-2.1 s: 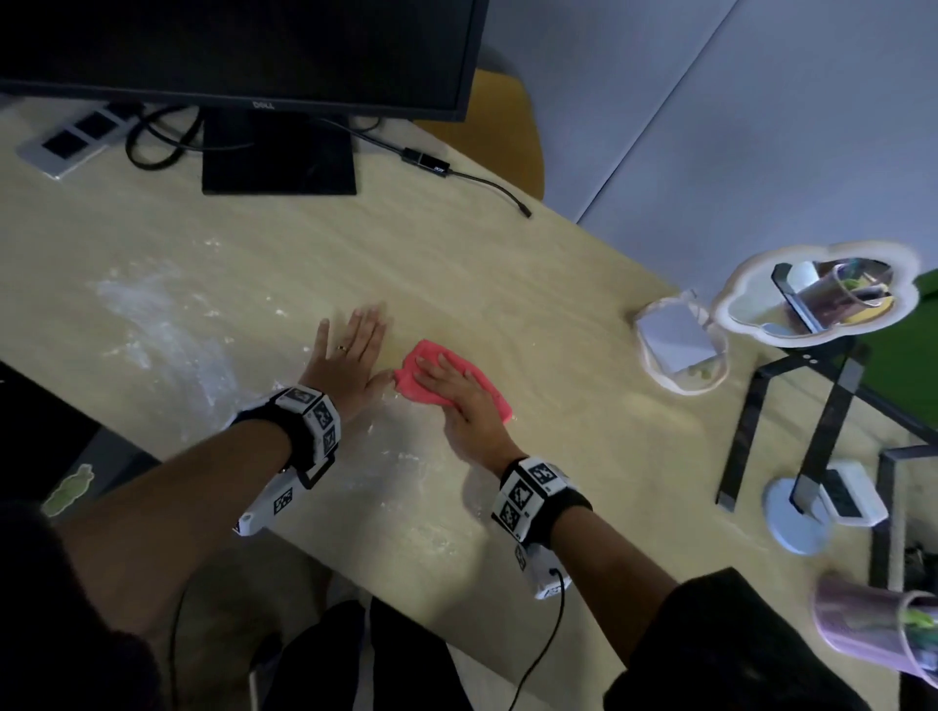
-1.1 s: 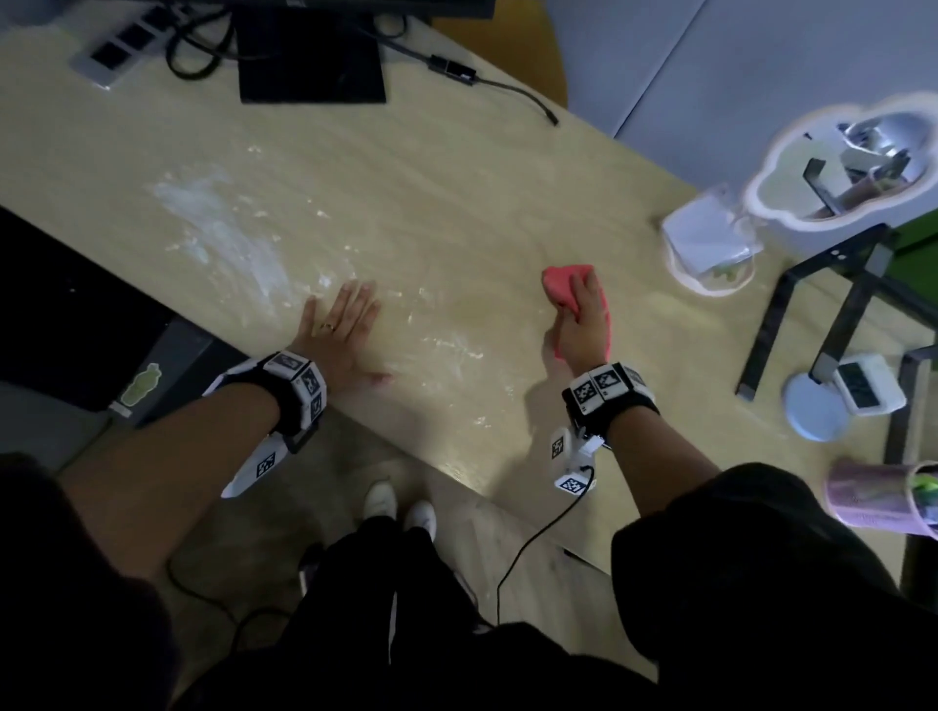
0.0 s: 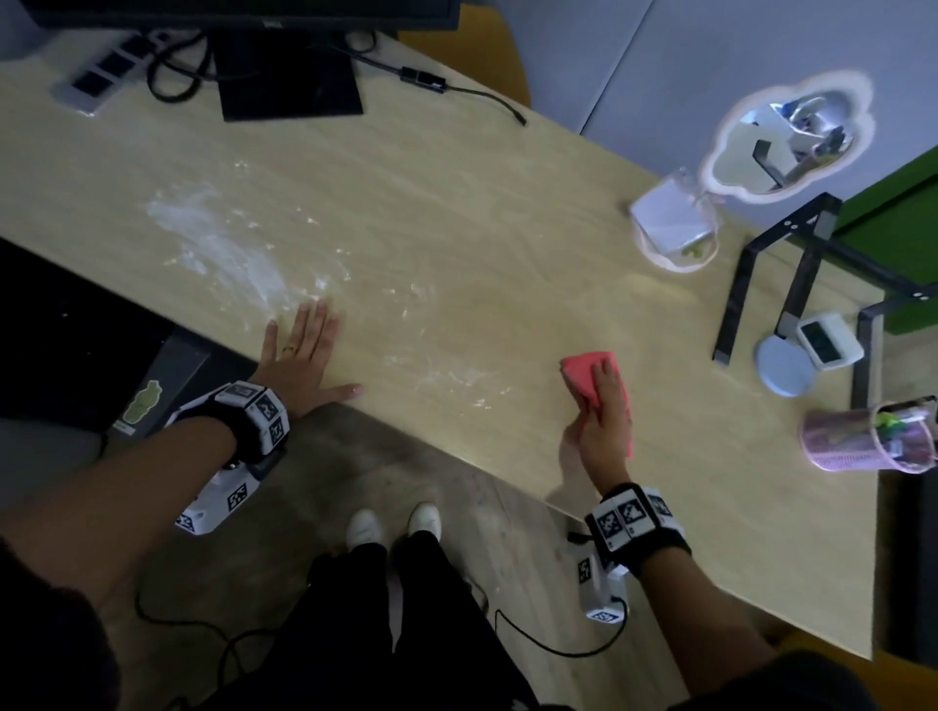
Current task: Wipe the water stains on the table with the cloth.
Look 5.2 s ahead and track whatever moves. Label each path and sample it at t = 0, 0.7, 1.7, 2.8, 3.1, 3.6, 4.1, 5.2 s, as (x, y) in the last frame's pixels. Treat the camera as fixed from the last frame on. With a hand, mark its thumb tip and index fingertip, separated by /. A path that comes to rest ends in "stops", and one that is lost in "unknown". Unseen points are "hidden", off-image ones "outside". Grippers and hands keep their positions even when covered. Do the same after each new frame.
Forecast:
pink-red cloth: (595, 387) (416, 359) (462, 351) (424, 247) (445, 267) (353, 260) (357, 251) (292, 264)
left hand: (365, 383)/(330, 314) (354, 371)/(329, 314) (363, 384)/(333, 313) (324, 348)/(279, 288) (245, 320)/(197, 283) (230, 313)/(199, 293) (229, 316)/(197, 286) (161, 276)/(147, 276)
right hand: (590, 405)/(596, 369) (401, 379)/(422, 318) (439, 368)/(484, 340) (443, 246)/(443, 227) (449, 285)/(460, 246) (337, 289)/(359, 234) (370, 254)/(360, 230) (263, 284)/(301, 245)

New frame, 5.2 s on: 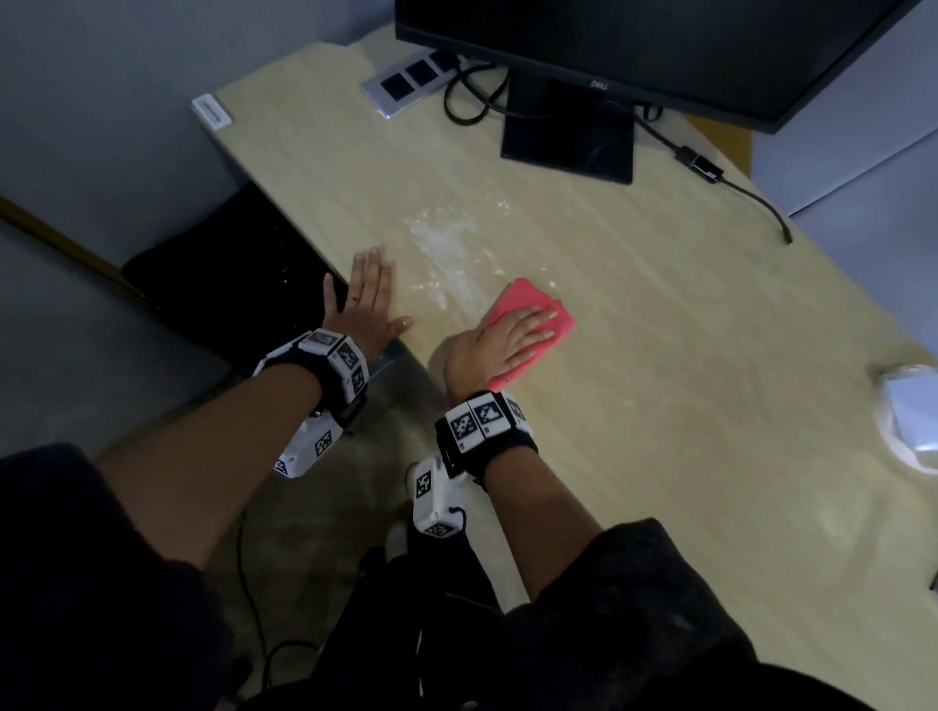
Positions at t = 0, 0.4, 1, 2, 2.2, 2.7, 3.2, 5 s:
pink-red cloth: (525, 325) (500, 258) (607, 295) (424, 197) (427, 228) (445, 322) (497, 388) (359, 212)
left hand: (416, 306)/(383, 285) (416, 305)/(382, 283) (364, 249)/(332, 229) (365, 244)/(337, 233) (367, 246)/(335, 232) (372, 245)/(335, 223) (374, 288)/(342, 249) (340, 228)/(306, 211)
right hand: (490, 335)/(540, 310) (520, 241)/(498, 239) (574, 316)/(625, 294) (445, 224)/(422, 182) (443, 242)/(421, 225) (462, 343)/(436, 329) (494, 428)/(486, 371) (375, 239)/(334, 186)

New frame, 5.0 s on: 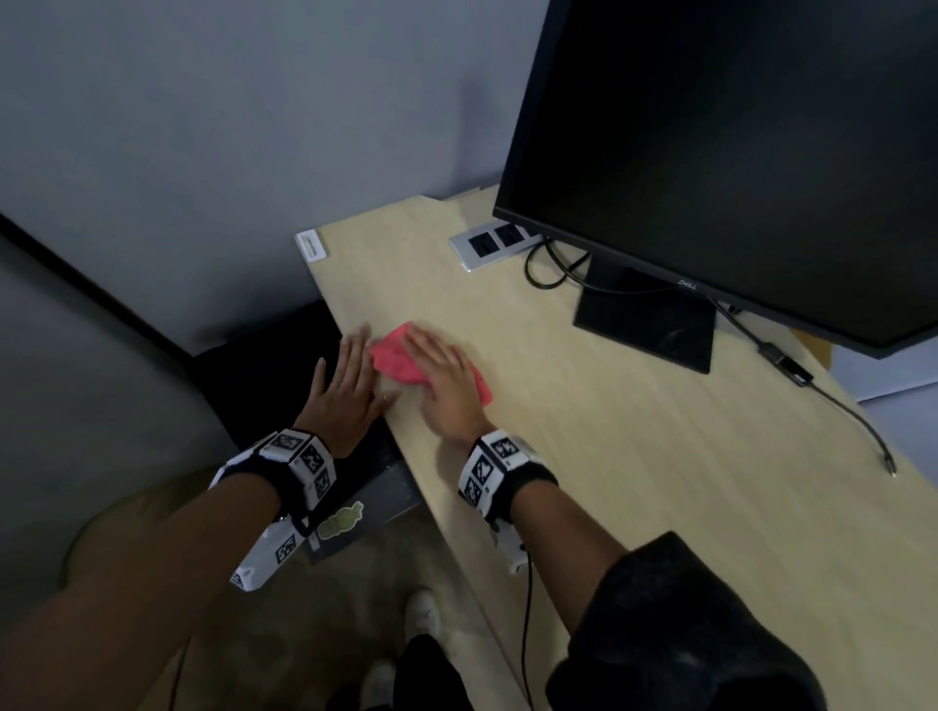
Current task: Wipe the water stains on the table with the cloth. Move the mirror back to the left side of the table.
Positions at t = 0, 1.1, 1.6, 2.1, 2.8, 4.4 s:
pink-red cloth: (421, 362) outside (676, 708) outside outside outside
left hand: (398, 384)/(371, 349) (479, 537)/(461, 447) outside/(633, 667) outside/(612, 666) outside outside
right hand: (431, 391)/(403, 335) outside outside outside outside outside

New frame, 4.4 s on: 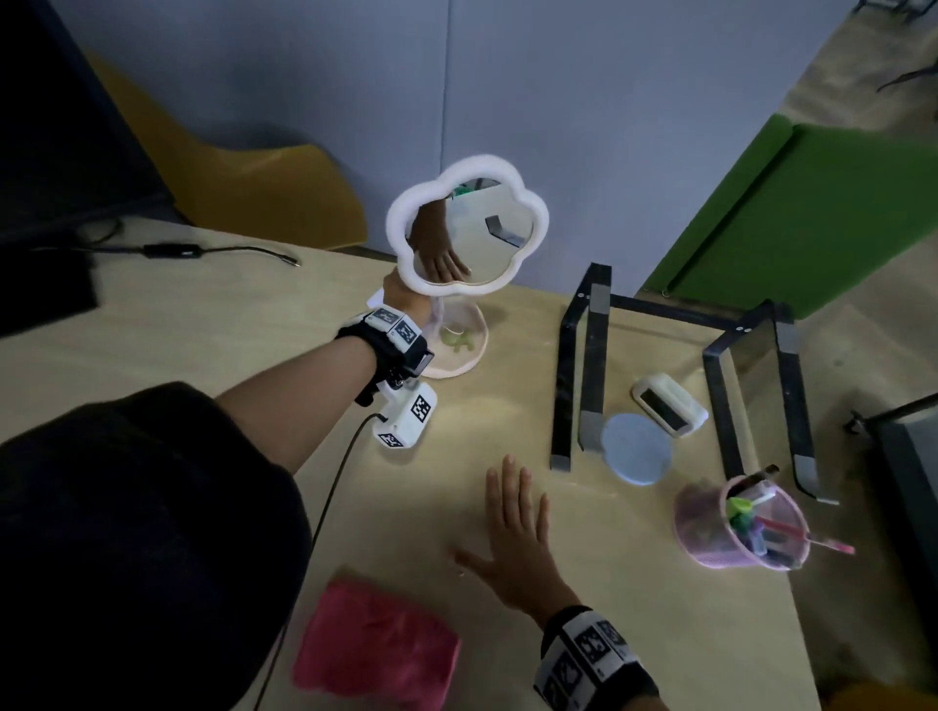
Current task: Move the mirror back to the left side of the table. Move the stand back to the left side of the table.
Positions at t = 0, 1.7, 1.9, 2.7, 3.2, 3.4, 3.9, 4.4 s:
white flower-shaped mirror with tray base: (467, 227) hidden outside stops
black metal laptop stand: (677, 374) (677, 374) (677, 374) (669, 365) (668, 354) (686, 305) (488, 235) (208, 383)
right hand: (449, 550)/(497, 469) (210, 565)/(277, 471) (279, 531)/(311, 462) (821, 436)/(852, 432) (809, 445)/(806, 445) (832, 404)/(830, 402) (628, 333)/(623, 332) (295, 491)/(306, 477)

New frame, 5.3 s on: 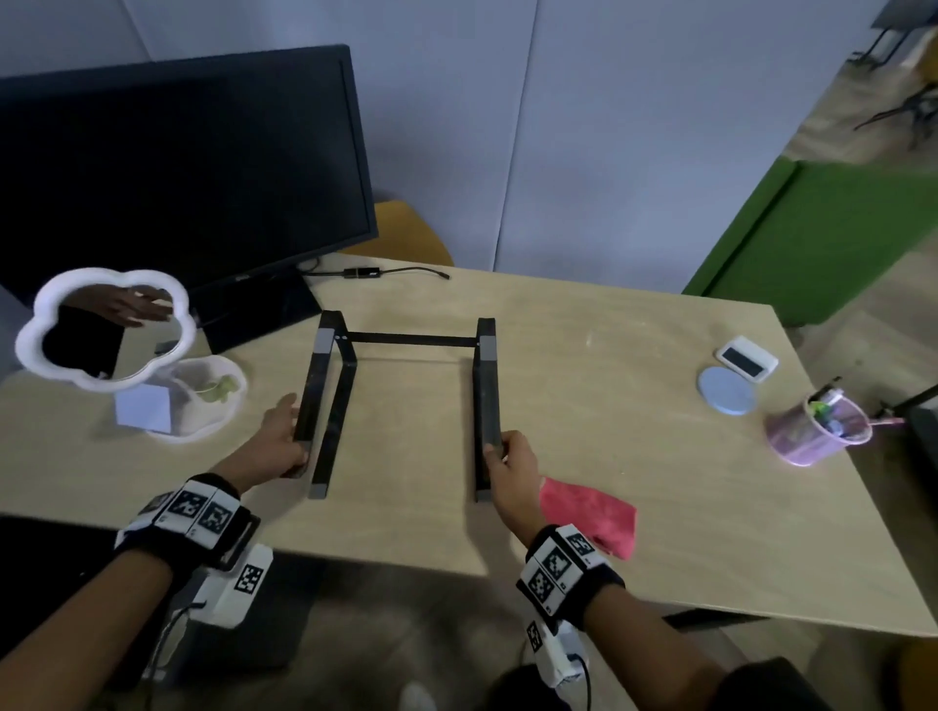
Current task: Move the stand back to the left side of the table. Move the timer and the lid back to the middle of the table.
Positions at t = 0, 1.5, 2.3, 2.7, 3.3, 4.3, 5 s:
small white digital timer: (747, 359) (736, 350) (594, 349) (547, 351) (557, 361) (542, 355) (542, 355)
round light-blue lid: (727, 390) (727, 390) (727, 390) (727, 390) (727, 390) (712, 388) (598, 397)
left hand: (308, 456)/(302, 401) (597, 434)/(589, 381) (576, 350)/(580, 340) (525, 347)/(533, 341) (548, 371)/(556, 340) (600, 458)/(592, 417) (585, 391)/(577, 390)
right hand: (490, 443)/(491, 444) (751, 363)/(755, 351) (598, 359)/(599, 339) (620, 453)/(642, 413) (647, 450)/(649, 423) (693, 399)/(731, 377) (584, 430)/(607, 377)

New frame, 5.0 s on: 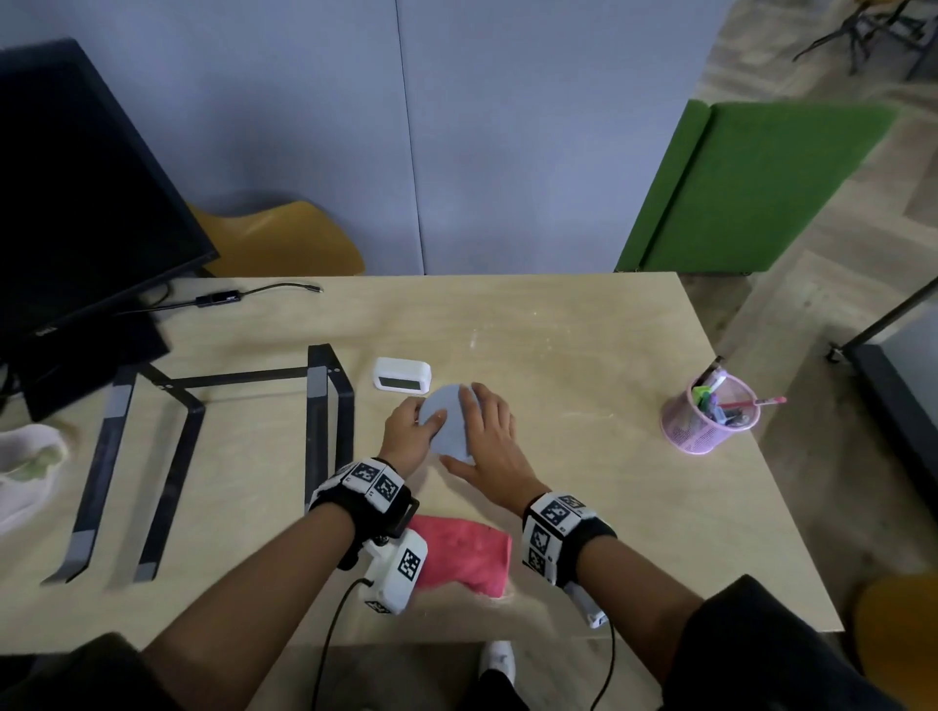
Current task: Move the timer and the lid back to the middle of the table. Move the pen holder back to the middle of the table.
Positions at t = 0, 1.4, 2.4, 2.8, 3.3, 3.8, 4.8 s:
round light-blue lid: (447, 421) (438, 532) hidden hidden (440, 530) stops
pink pen holder with pens: (708, 413) (708, 413) (643, 370) (498, 356) (443, 407) (445, 330) (382, 314)
left hand: (442, 412)/(436, 410) (432, 522)/(428, 475) (554, 459)/(528, 374) (517, 371)/(491, 339) (474, 430)/(437, 387) (469, 352)/(432, 319) (432, 344)/(361, 319)
right hand: (439, 459)/(463, 393) (532, 544)/(547, 498) (607, 374)/(657, 351) (467, 373)/(509, 333) (516, 495)/(547, 441) (525, 536)/(552, 490) (530, 523)/(556, 481)

